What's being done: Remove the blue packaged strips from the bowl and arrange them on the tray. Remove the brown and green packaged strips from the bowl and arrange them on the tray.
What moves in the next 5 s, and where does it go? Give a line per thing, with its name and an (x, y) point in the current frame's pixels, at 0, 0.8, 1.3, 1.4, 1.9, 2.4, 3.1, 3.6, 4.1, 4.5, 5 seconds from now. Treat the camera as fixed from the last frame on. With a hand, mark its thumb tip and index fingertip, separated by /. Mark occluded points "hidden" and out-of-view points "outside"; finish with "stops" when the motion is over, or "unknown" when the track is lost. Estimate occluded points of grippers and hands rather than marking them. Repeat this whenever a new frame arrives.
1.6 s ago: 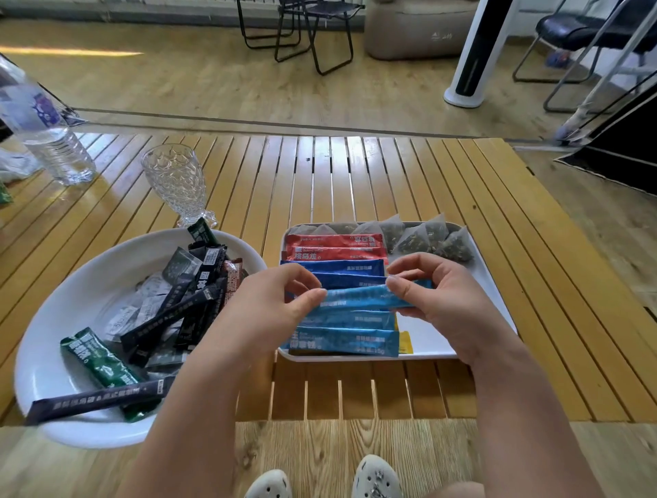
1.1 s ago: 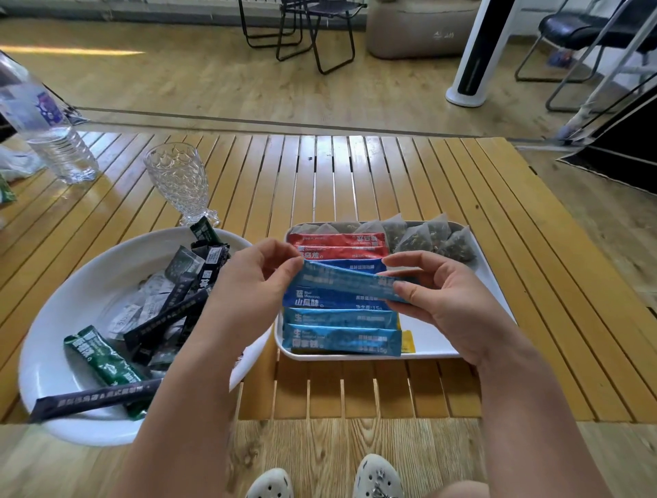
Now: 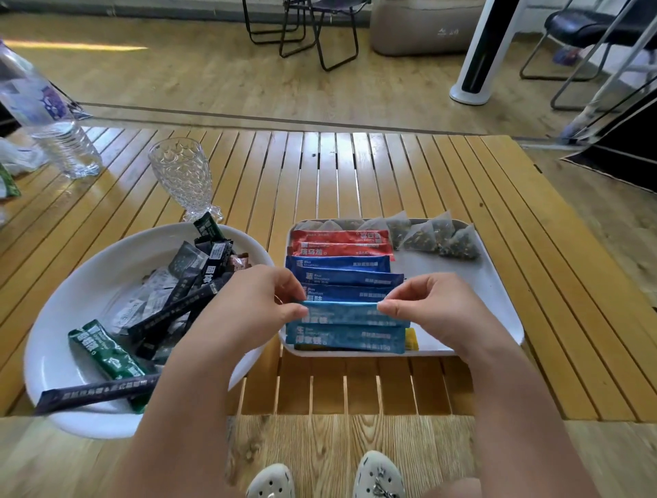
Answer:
light blue strip packet: (347, 311) (317, 309) stops
brown strip packet: (239, 263) (239, 263) (228, 285) (244, 284) (307, 236) (348, 233) (391, 244) (358, 233) (364, 233) (361, 232) (331, 227)
wide black strip packet: (214, 267) (214, 267) (214, 267) (215, 276) (191, 233) (245, 223) (297, 219) (313, 232) (323, 233) (321, 234) (342, 249)
green strip packet: (208, 228) (208, 228) (208, 228) (208, 228) (208, 228) (208, 228) (208, 228) (208, 228) (223, 256) (232, 242) (216, 221)
left hand: (308, 302)/(307, 296) (171, 311)/(162, 305) (225, 289)/(195, 284) (216, 288)/(188, 286) (203, 243)/(208, 243) (256, 238)/(265, 219) (306, 212)/(298, 215) (329, 225)/(317, 213) (237, 267)/(203, 272) (243, 257)/(238, 266) (254, 209)/(260, 219)
right hand: (376, 297)/(383, 302) (240, 305)/(252, 306) (225, 307)/(235, 273) (248, 293)/(249, 270) (326, 243)/(323, 244) (369, 231)/(362, 237) (373, 237)/(357, 237) (353, 245)/(350, 236) (360, 243)/(351, 233) (358, 244)/(350, 235) (368, 242)/(365, 230)

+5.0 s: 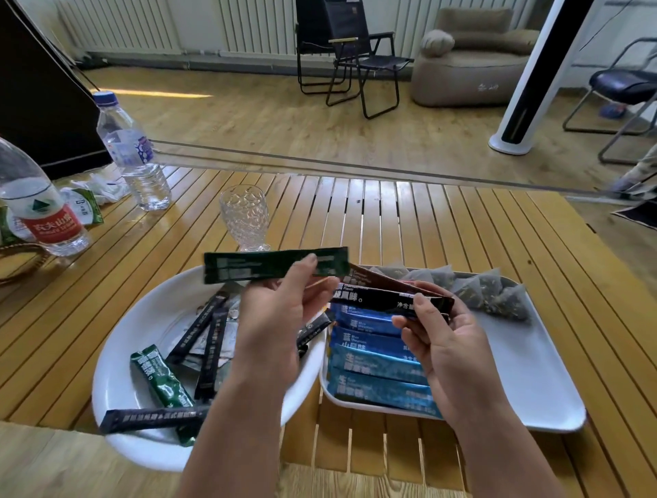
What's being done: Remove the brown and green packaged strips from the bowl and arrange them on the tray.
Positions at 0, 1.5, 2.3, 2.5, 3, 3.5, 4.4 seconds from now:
brown strip packet: (382, 280) (345, 281) (352, 259) (354, 255) (404, 271) (448, 287) (506, 328)
wide black strip packet: (390, 301) hidden hidden hidden hidden (434, 325) (511, 365)
green strip packet: (275, 265) (337, 297) (389, 301) (398, 303) (426, 291) (478, 302) (548, 347)
green strip packet: (164, 386) (153, 306) (349, 276) (370, 276) (414, 297) (468, 315) (537, 354)
left hand: (315, 259)/(318, 269) (167, 323)/(126, 295) (340, 263)/(332, 274) (367, 267)/(356, 275) (405, 280)/(380, 275) (403, 267)/(413, 272) (516, 335)/(502, 300)
right hand: (418, 298)/(415, 285) (369, 308)/(369, 283) (420, 293)/(415, 281) (442, 284)/(417, 275) (444, 290)/(432, 277) (503, 300)/(490, 282) (578, 324)/(565, 331)

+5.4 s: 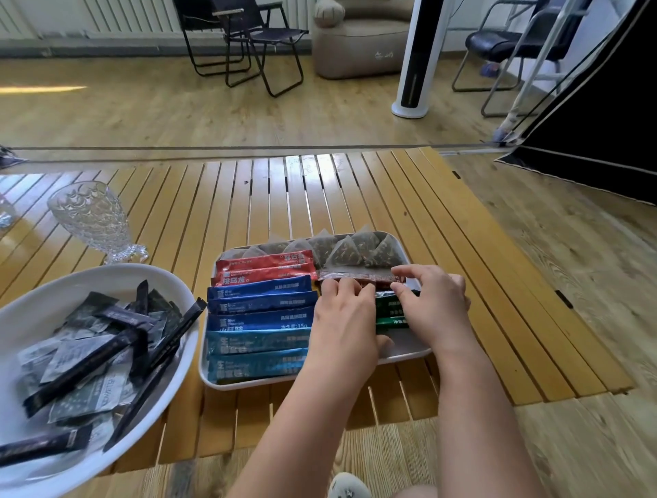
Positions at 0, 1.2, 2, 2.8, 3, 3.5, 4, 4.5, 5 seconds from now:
brown strip packet: (359, 277) (345, 264) stops
wide black strip packet: (372, 286) (344, 276) stops
green strip packet: (386, 296) (361, 282) stops
green strip packet: (388, 313) (374, 291) (335, 311) stops
bunch of thin black strip packets: (128, 349) (128, 349) (148, 353) (145, 323) (206, 247) (141, 318) (161, 320) (208, 265) (246, 280)
left hand: (387, 322)/(372, 276) (360, 328)/(365, 288) (79, 364)/(119, 290) (82, 283)/(88, 323) (151, 313)/(117, 326) outside/(24, 348) (44, 405)/(59, 398) (172, 268)/(184, 261) (128, 262)/(190, 252)
right hand: (396, 281)/(393, 266) (370, 300)/(376, 261) (163, 354)/(141, 331) (156, 315)/(133, 312) (162, 274)/(149, 273) (83, 346)/(75, 325) (120, 321)/(106, 317) (153, 263)/(148, 270) (229, 235)/(225, 250)

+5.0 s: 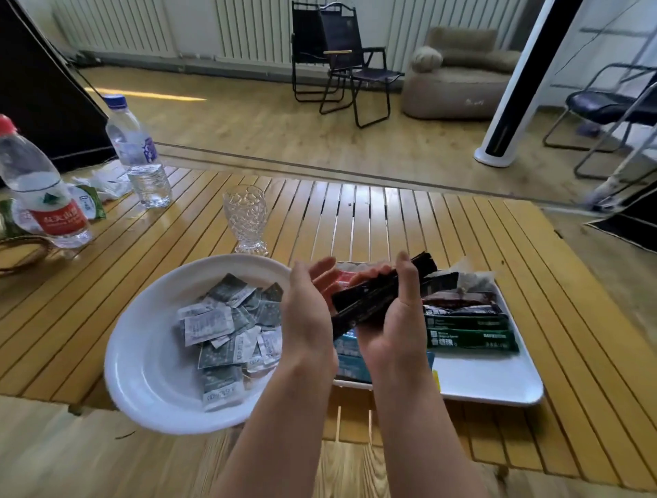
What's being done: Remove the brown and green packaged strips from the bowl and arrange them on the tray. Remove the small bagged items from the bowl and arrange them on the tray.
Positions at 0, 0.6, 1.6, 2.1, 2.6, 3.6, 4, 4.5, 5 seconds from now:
bunch of thin black strip packets: (385, 293) hidden (437, 302) (504, 299) (444, 303) (462, 307) stops
bunch of small grey sachets: (221, 313) (221, 313) (221, 313) (221, 313) (221, 313) (221, 313) (255, 301) (284, 311) (250, 283)
left hand: (301, 258)/(342, 259) (442, 269)/(452, 237) (409, 266)/(416, 282) (391, 261)/(405, 266) (377, 259)/(393, 261) (241, 294)/(227, 296) (255, 294)/(226, 281) (274, 292)/(287, 267) (250, 265)/(250, 263)
right hand: (390, 254)/(376, 264) (381, 291)/(372, 285) (479, 279)/(466, 289) (559, 283)/(543, 301) (487, 283)/(489, 296) (424, 295)/(426, 305) (258, 353)/(268, 359) (265, 351)/(273, 359) (264, 353)/(272, 357)

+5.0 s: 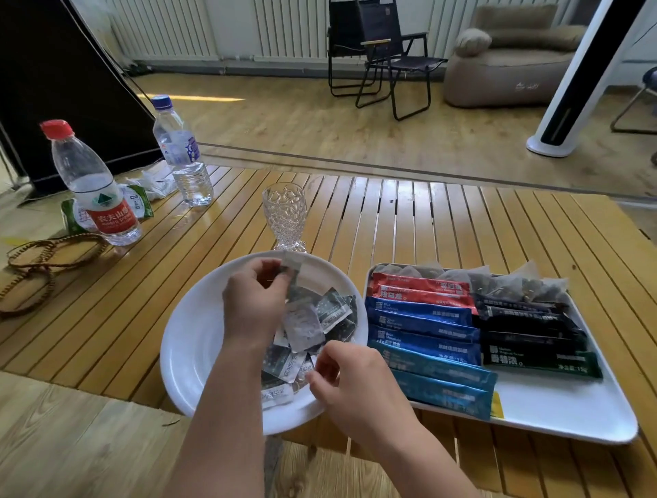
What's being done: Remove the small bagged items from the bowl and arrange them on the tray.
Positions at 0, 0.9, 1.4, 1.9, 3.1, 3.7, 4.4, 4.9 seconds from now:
bunch of small grey sachets: (289, 285) (333, 321) (267, 259) (391, 269) (525, 290) (501, 296) (479, 290) (477, 292)
small grey sachet: hidden hidden hidden (408, 289) (514, 393) (519, 396) (525, 400) (525, 400)
small grey sachet: hidden hidden hidden hidden hidden (481, 321) (535, 306) (543, 380)
left hand: (290, 267)/(290, 265) (339, 339)/(341, 319) (279, 247)/(275, 238) (374, 263)/(367, 258) (381, 256)/(372, 255) (455, 285)/(445, 280) (419, 275)/(414, 272) (414, 273)/(407, 271)
right hand: (305, 362)/(313, 366) (308, 360)/(313, 361) (328, 315)/(339, 298) (401, 282)/(394, 286) (516, 384)/(532, 376) (465, 317)/(464, 321) (548, 307)/(541, 297) (527, 367)/(535, 365)

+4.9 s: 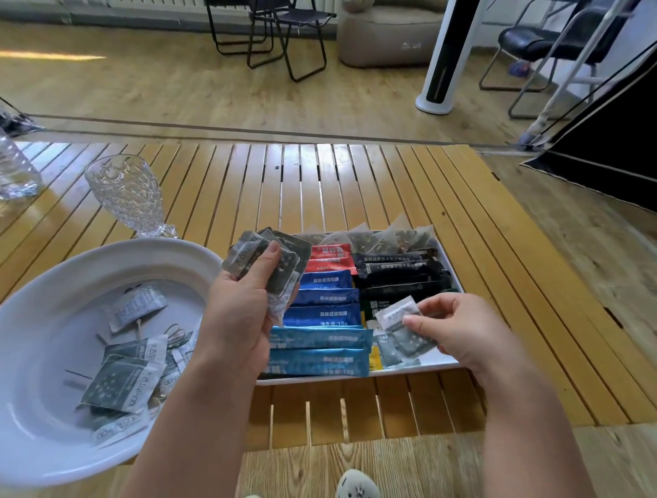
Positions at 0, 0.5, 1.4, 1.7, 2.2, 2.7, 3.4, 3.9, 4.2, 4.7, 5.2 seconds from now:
bunch of small grey sachets: (267, 264) (279, 266) (294, 270) (290, 267) (291, 268) (311, 285) (294, 274) (307, 280) (315, 283) (309, 276) (301, 271)
small grey sachet: (406, 328) (390, 338) (393, 342) (393, 342) hidden hidden hidden hidden hidden hidden hidden
small grey sachet: hidden hidden (399, 273) (403, 301) (390, 338) (394, 351) (394, 351) hidden hidden hidden hidden
small grey sachet: hidden hidden hidden hidden hidden (358, 287) (398, 320) (392, 338) (394, 344) stops
small grey sachet: hidden hidden hidden hidden hidden hidden hidden hidden (354, 280) (390, 273) (408, 298)
left hand: (276, 244)/(273, 243) (288, 247)/(287, 248) (307, 256)/(298, 253) (302, 256)/(293, 251) (303, 256)/(295, 252) (336, 278)/(329, 267) (313, 264)/(302, 258) (327, 272)/(316, 263) (337, 277)/(331, 266) (321, 270)/(316, 263) (308, 264)/(300, 258)
right hand: (399, 316)/(405, 313) (379, 323)/(403, 321) (381, 279)/(390, 257) (405, 290)/(409, 291) (383, 334)/(401, 327) (355, 280)/(354, 285) (386, 309)/(391, 314) (378, 327)/(402, 311) (345, 290)/(348, 284) (382, 268)/(381, 266) (396, 301)/(403, 279)

